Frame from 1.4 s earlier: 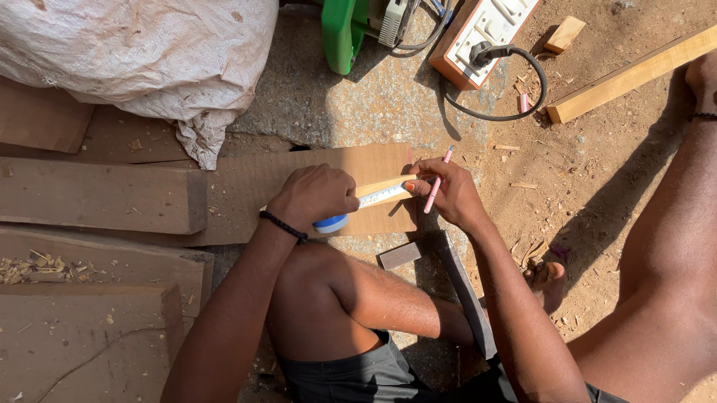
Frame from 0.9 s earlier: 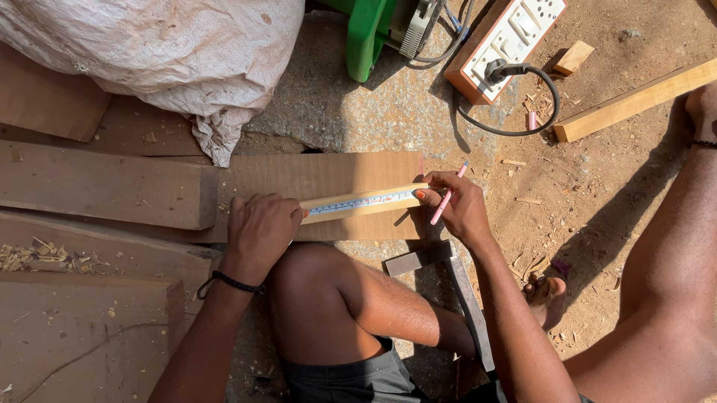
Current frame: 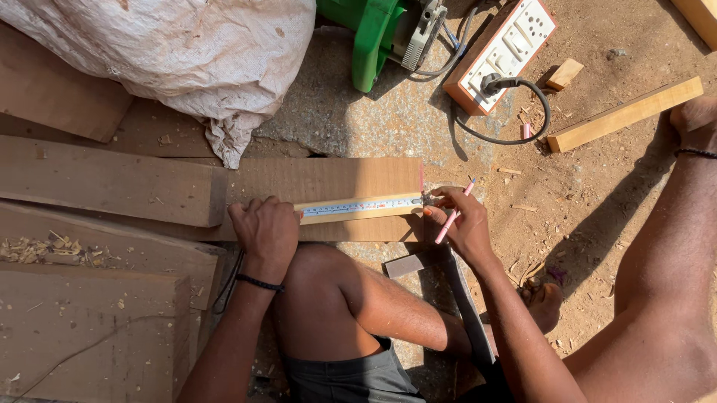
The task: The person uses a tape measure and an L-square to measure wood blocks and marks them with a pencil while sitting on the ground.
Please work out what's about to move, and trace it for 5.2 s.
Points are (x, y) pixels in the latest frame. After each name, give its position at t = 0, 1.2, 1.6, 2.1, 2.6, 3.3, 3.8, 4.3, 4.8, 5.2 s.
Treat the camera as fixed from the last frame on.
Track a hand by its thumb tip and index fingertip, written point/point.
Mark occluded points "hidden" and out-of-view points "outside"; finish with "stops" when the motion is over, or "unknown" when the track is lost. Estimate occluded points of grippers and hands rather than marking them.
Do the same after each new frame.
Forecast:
pink pencil: (454, 213) (494, 226) (474, 217) (465, 225) (452, 227) (508, 216) (472, 225) (458, 225) (458, 229) (461, 224)
right hand: (425, 211)/(435, 192) (454, 203)/(458, 203) (437, 212)/(435, 214) (430, 213)/(429, 205) (421, 218)/(418, 207) (474, 200)/(469, 196) (438, 211)/(435, 204) (427, 217)/(422, 209) stops

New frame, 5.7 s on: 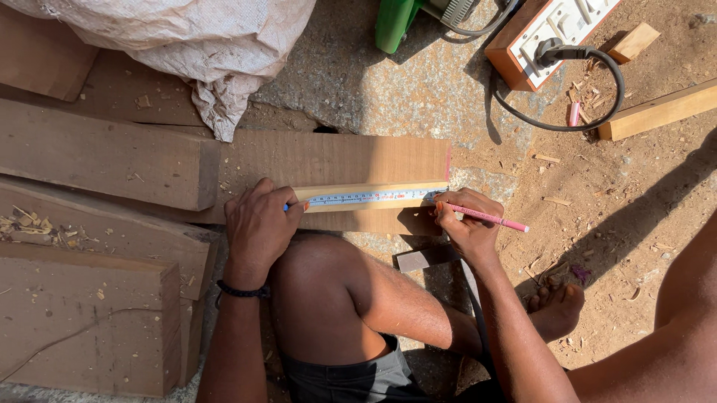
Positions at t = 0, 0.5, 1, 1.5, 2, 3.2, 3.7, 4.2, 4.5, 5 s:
blue tape measure: (346, 198) (347, 197) (347, 199) (347, 198) (348, 200) (349, 200) (346, 198) (347, 197) (346, 224) (273, 253)
pink pencil: (484, 216) (483, 214) (484, 214) (485, 213) (485, 212) (487, 213) (488, 210) (494, 214) (617, 230) (434, 244)
left hand: (304, 204)/(293, 206) (305, 205)/(295, 208) (305, 205)/(294, 210) (305, 206)/(293, 208) (305, 207)/(293, 209) (305, 206)/(293, 208) (306, 206)/(293, 208) (305, 206)/(294, 207) (304, 218)/(300, 215) (251, 281)/(260, 278)
right hand: (444, 204)/(439, 199) (443, 204)/(439, 199) (443, 204)/(438, 201) (443, 204)/(438, 200) (442, 204)/(438, 200) (442, 201)/(438, 200) (442, 199)/(438, 198) (453, 199)/(448, 202) (609, 197)/(587, 179) (414, 254)/(434, 207)

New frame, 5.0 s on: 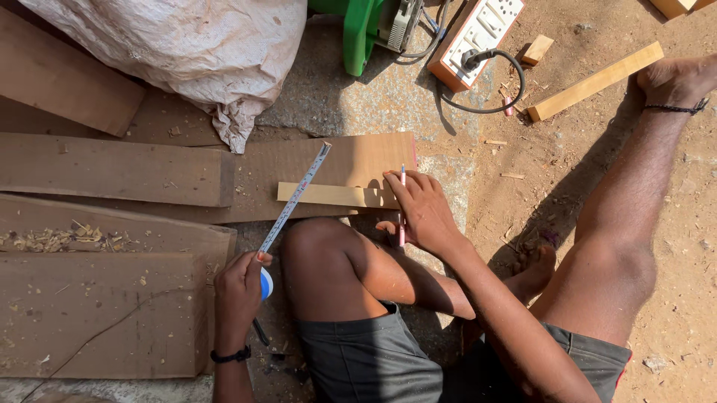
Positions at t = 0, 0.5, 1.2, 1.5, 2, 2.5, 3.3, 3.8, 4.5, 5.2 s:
blue tape measure: (274, 233) (265, 242) (272, 231) (275, 235) (300, 246) (374, 207) (464, 265) (435, 261) (390, 256) (385, 220)
pink pencil: (402, 208) (403, 206) (399, 167) (380, 178) (561, 270) (575, 283) (566, 295) (511, 279) (487, 246) (472, 189)
pale wood block: (341, 196) (394, 147) (387, 159) (369, 163) (369, 192) (369, 192) (369, 192) (369, 192) (369, 192) (372, 200)
left hand: (258, 254)/(265, 257) (258, 270)/(266, 270) (261, 252)/(268, 252) (261, 255)/(268, 256) (286, 248)/(292, 244) (367, 195)/(366, 192) (435, 226)/(431, 228) (445, 233)/(439, 236) (399, 238)/(393, 236) (397, 201)/(380, 212)
right hand: (389, 220)/(396, 178) (381, 207)/(411, 188) (391, 181)/(371, 149) (374, 174)/(367, 151) (566, 236)/(563, 212) (592, 270)/(583, 232) (568, 269)/(551, 247) (503, 248)/(498, 235) (455, 239)/(461, 230) (445, 178)/(450, 185)

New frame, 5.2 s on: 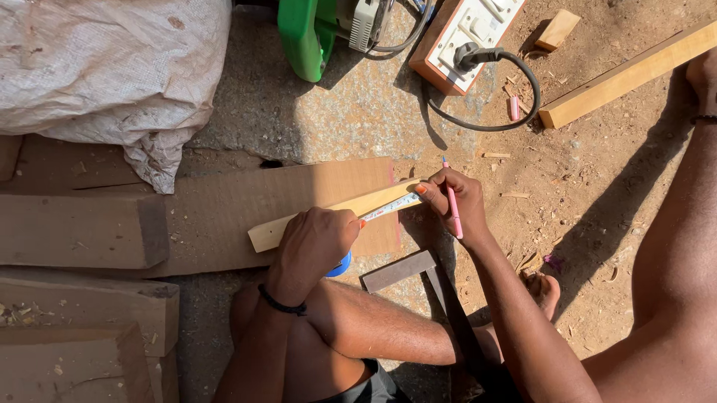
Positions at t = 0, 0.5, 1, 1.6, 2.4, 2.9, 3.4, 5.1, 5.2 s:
blue tape measure: (350, 241) (325, 246) (331, 212) (302, 240) (298, 243) (294, 236) (316, 230) (296, 233) (289, 235)
pink pencil: (451, 200) (427, 202) (424, 199) (462, 220) (485, 254) outside (553, 270) hidden hidden
pale wood block: (336, 213) (321, 211) (315, 208) (312, 215) (311, 221) (309, 211) (331, 209) (312, 205) (307, 207)
left hand: (361, 222)/(341, 234) (336, 216)/(327, 229) (322, 217)/(299, 222) (311, 217)/(297, 216) (312, 221)/(296, 221) (317, 214)/(298, 217) (332, 213)/(314, 211) (310, 212)/(294, 214) (310, 214)/(292, 215)
right hand: (420, 187)/(427, 194) (389, 206)/(397, 181) (386, 208)/(401, 195) (443, 204)/(441, 177) (447, 222)/(445, 208) (690, 260)/(658, 259) (507, 240)/(504, 221) unknown

